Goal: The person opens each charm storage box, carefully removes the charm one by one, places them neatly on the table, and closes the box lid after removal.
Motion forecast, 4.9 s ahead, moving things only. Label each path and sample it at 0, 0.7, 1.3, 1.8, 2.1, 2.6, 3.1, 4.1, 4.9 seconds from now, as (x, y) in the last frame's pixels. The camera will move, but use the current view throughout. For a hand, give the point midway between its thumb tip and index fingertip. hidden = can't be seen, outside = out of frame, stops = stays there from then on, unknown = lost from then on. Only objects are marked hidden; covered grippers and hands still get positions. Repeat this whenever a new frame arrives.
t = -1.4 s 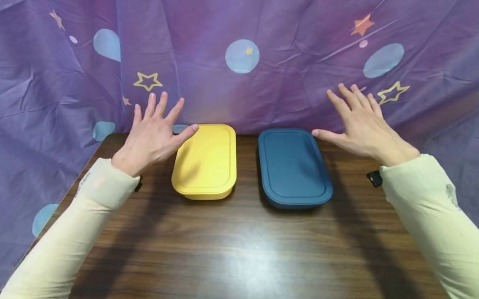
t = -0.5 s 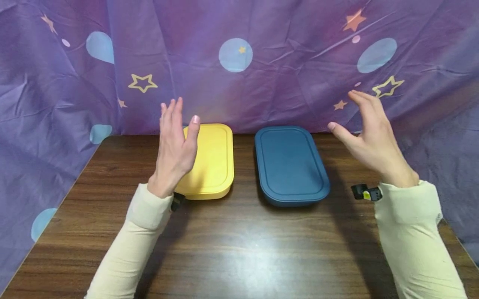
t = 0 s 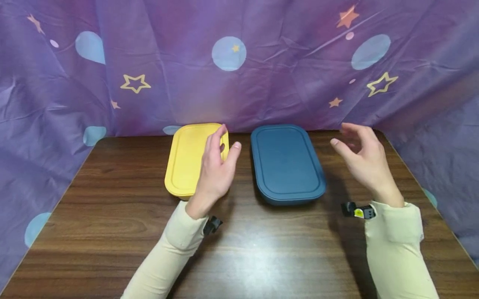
blue box lid: (287, 161) (287, 161) (287, 161) (287, 161) (287, 160) (286, 160) (286, 161) (286, 157) (288, 144)
left hand: (238, 134) (263, 160) (264, 167) (267, 171) (268, 173) (267, 172) (267, 172) (266, 168) (266, 160)
right hand: (342, 132) (332, 154) (326, 164) (325, 167) (325, 172) (321, 174) (321, 174) (323, 170) (327, 156)

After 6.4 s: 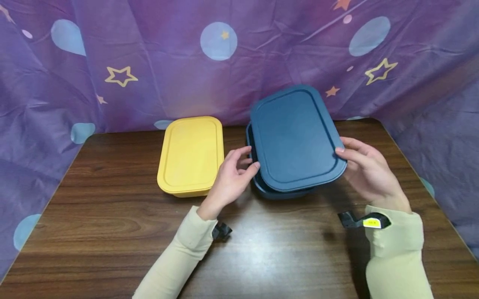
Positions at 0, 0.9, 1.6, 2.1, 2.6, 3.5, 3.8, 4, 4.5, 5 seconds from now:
blue box lid: hidden (350, 132) (373, 134) (381, 146) (373, 144) (355, 141) (354, 144) (358, 148) (358, 150) (358, 152)

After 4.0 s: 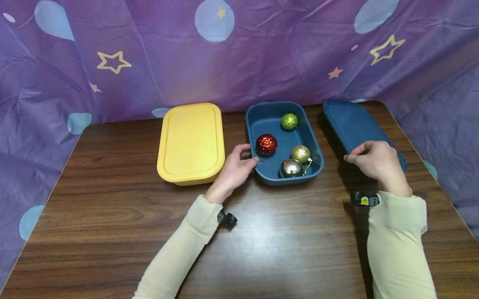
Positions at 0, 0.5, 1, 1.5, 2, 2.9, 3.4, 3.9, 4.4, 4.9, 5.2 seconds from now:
right hand: (353, 156) (348, 160) (346, 162) (344, 165) (343, 166) (344, 164) (344, 164) (345, 163) (350, 152) (340, 125) (315, 120)

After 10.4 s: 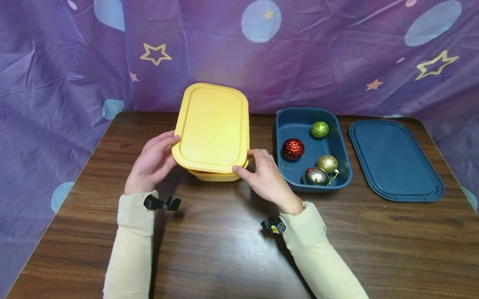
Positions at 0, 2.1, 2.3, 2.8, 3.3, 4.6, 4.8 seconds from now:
yellow box lid: (212, 126) (139, 119) (136, 123) (130, 133) (140, 133) (161, 140) (160, 140)
left hand: (191, 133) (120, 130) (120, 129) (124, 130) (141, 130) (187, 153) (188, 155)

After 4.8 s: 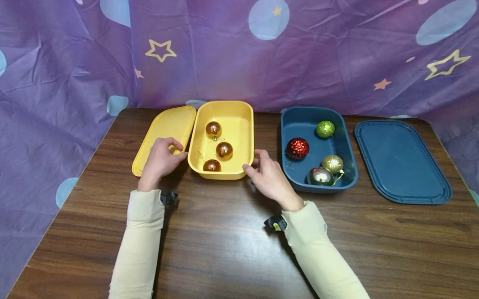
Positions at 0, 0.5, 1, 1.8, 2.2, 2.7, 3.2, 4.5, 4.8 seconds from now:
left hand: (192, 153) (194, 157) (197, 158) (197, 159) (197, 158) (197, 156) (197, 154) (228, 142) (233, 146)

